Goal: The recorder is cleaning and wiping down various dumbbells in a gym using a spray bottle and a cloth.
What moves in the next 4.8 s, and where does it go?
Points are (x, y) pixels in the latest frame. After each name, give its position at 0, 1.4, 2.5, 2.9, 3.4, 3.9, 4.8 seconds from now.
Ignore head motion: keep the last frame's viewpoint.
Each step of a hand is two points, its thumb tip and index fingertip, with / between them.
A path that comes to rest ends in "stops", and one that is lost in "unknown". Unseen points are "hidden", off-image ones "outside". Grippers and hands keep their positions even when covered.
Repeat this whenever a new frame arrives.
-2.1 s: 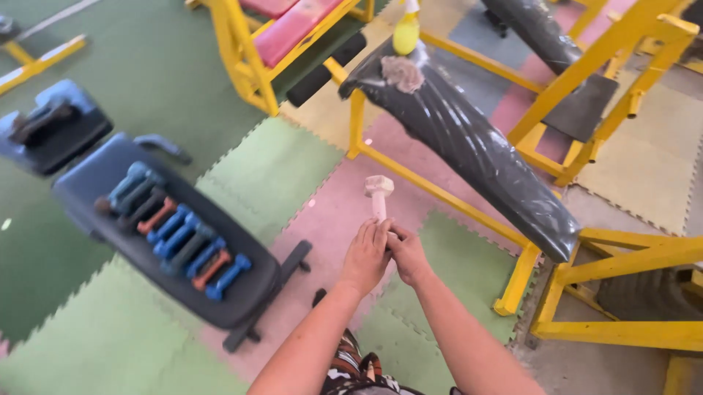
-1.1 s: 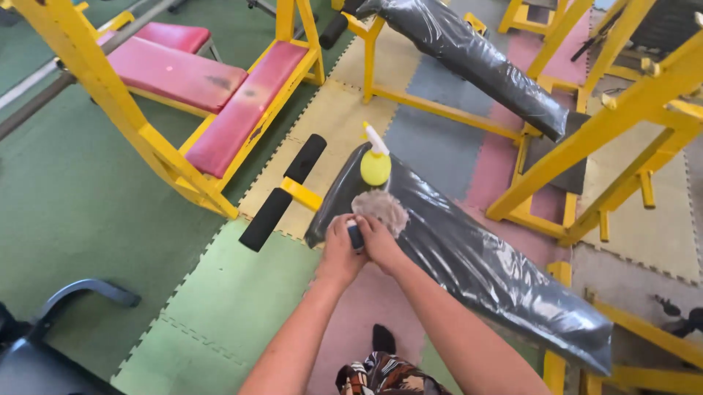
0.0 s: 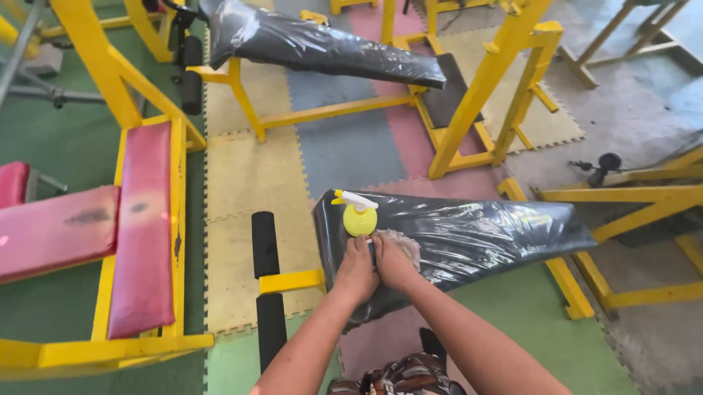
pale pink dumbbell: (371, 251) (376, 253) (372, 266) (373, 264) (376, 257) (371, 256) (371, 241)
yellow spray bottle: (359, 217) (359, 216) (431, 300) (432, 328) (438, 302) (433, 280) (352, 214)
left hand: (375, 268)/(364, 236) (393, 263)/(359, 234) (386, 280)/(366, 244) (385, 281)/(366, 243) (390, 274)/(371, 240) (387, 273)/(366, 240) (384, 254)/(359, 223)
right hand: (374, 236)/(372, 237) (360, 222)/(368, 189) (407, 275)/(401, 266) (399, 303)/(393, 293) (407, 280)/(402, 273) (412, 264)/(399, 257) (346, 218)/(344, 185)

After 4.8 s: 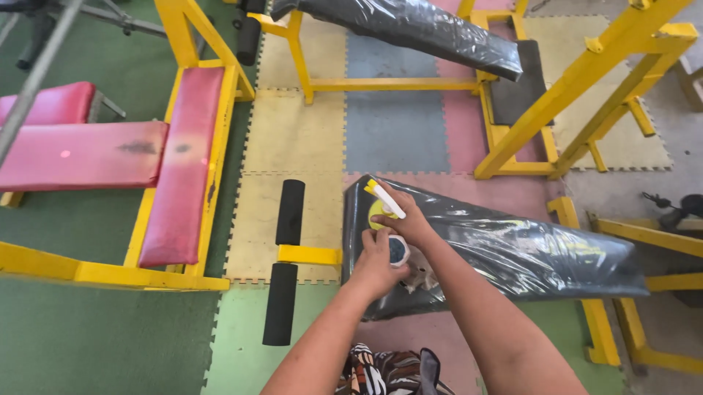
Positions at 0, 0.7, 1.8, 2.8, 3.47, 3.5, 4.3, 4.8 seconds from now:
pale pink dumbbell: (397, 252) (393, 265) (397, 283) hidden (377, 273) (380, 272) hidden hidden
grey-brown cloth: (418, 274) (444, 282) (402, 253) (376, 262) (403, 304) (410, 300) (368, 273) (389, 276)
left hand: (407, 270)/(388, 230) (408, 285)/(381, 244) (407, 308)/(396, 258) (391, 288)/(388, 248) (380, 296)/(383, 249) (381, 296)/(384, 250) (383, 307)/(374, 230) (405, 304)/(380, 257)
right hand: (375, 220)/(381, 184) (442, 273)/(442, 260) (412, 243)/(424, 253) (402, 235)/(411, 244) (423, 277)/(412, 274) (424, 280)/(413, 275) (383, 246)/(395, 256) (402, 250)/(413, 254)

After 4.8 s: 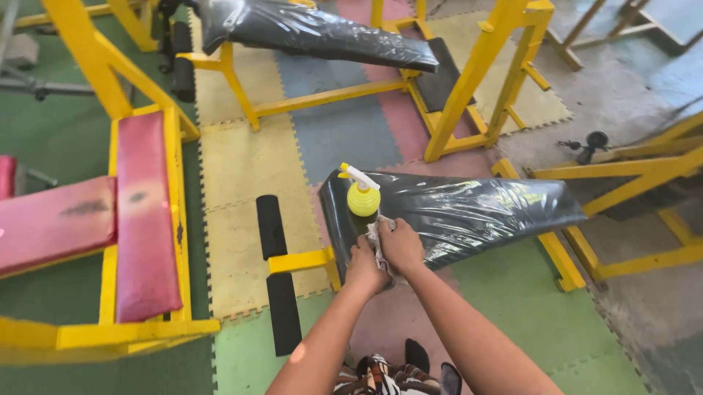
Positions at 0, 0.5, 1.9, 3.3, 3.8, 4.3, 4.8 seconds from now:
pale pink dumbbell: hidden (384, 254) (367, 250) (378, 248) (380, 242) (383, 243) (375, 242)
grey-brown cloth: (379, 241) (398, 257) (387, 253) (375, 237) (399, 256) (396, 230) (372, 247)
left hand: (398, 268)/(365, 236) (401, 270)/(373, 238) (379, 267)/(359, 229) (393, 262)/(365, 222) (403, 255)/(360, 224) (399, 258)/(375, 223) (392, 266)/(382, 241)
right hand: (383, 221)/(393, 225) (396, 230)/(387, 234) (374, 242)/(373, 232) (367, 217)/(378, 222) (395, 228)/(383, 234) (406, 202)/(394, 210) (364, 219)/(375, 226)

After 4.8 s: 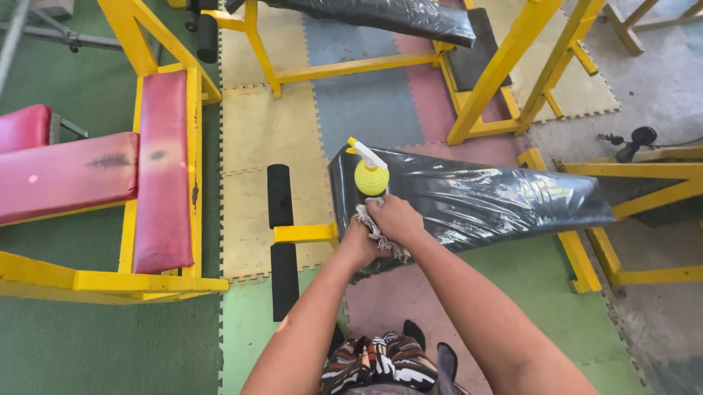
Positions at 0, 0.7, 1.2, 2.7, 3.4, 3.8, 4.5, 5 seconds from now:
pale pink dumbbell: (380, 226) (368, 223) (367, 232) (445, 259) (417, 242) (407, 242) (379, 230) (381, 242)
grey-brown cloth: (377, 232) (409, 248) (409, 233) (427, 237) (403, 222) (402, 217) (413, 213) (405, 227)
left hand: (394, 253)/(388, 226) (379, 233)/(350, 203) (367, 212)/(354, 205) (436, 250)/(415, 218) (405, 228)/(378, 211) (358, 226)/(365, 201) (361, 225)/(375, 250) (389, 265)/(373, 213)
right hand: (371, 202)/(383, 209) (415, 226)/(398, 232) (423, 221)/(415, 217) (431, 279)/(414, 261) (409, 249)/(405, 234) (403, 225)/(386, 237) (395, 219)/(395, 211) (387, 242)/(389, 232)

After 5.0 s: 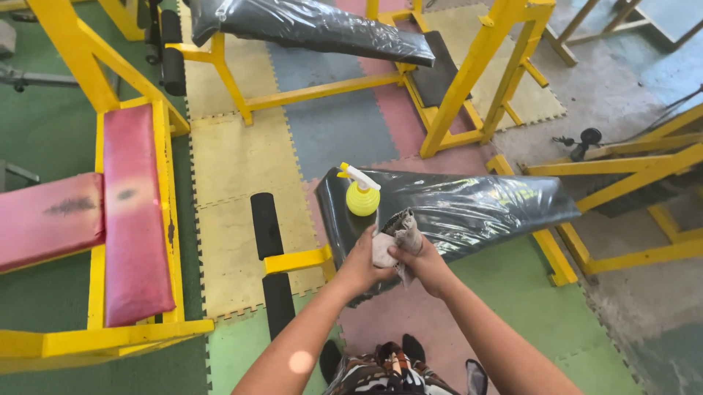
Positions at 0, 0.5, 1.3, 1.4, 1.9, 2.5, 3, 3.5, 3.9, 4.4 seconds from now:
pale pink dumbbell: (383, 251) (385, 258) (387, 268) (386, 266) hidden hidden hidden hidden hidden (390, 248)
grey-brown cloth: (405, 234) (375, 246) (369, 249) (368, 243) (375, 240) (384, 234) (359, 225) (361, 232) (384, 240) (404, 251)
left hand: (395, 273)/(372, 224) (396, 258)/(391, 233) (405, 278)/(368, 242) (402, 279)/(369, 244) (402, 278)/(398, 246) (402, 271)/(378, 243) (379, 255)/(367, 229) (379, 262)/(364, 224) (387, 274)/(376, 232) (407, 271)/(388, 233)
right hand: (391, 250)/(390, 240) (372, 262)/(373, 230) (367, 230)/(380, 235) (370, 224)/(379, 230) (378, 238)/(384, 225) (390, 222)/(402, 226) (359, 232)/(369, 224) (363, 213)/(375, 219) (393, 214)/(401, 223) (398, 218)/(396, 222)

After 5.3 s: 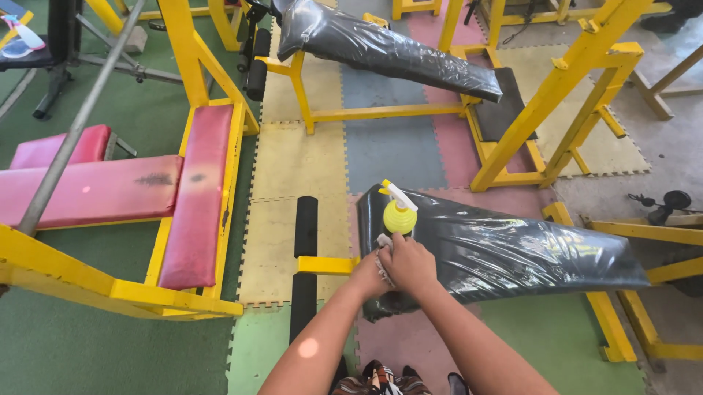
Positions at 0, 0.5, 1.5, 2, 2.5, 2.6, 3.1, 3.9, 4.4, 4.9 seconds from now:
grey-brown cloth: (383, 259) (385, 264) (396, 269) (415, 286) (393, 248) (396, 254) (404, 277) (445, 295) (389, 242) (395, 260)
left hand: (402, 282)/(399, 257) (401, 292)/(390, 252) (394, 285)/(387, 244) (404, 284)/(392, 235) (402, 261)/(401, 240) (407, 260)/(391, 231) (409, 292)/(396, 221) (408, 272)/(372, 227) (402, 265)/(415, 246) (408, 285)/(378, 216)
right hand: (384, 250)/(396, 248) (381, 235)/(391, 243) (397, 248)/(406, 247) (420, 248)/(410, 260) (393, 244)/(404, 238) (396, 243)/(406, 240) (398, 238)/(406, 249) (452, 265)/(446, 268) (391, 245)/(403, 230) (396, 237)/(403, 246)

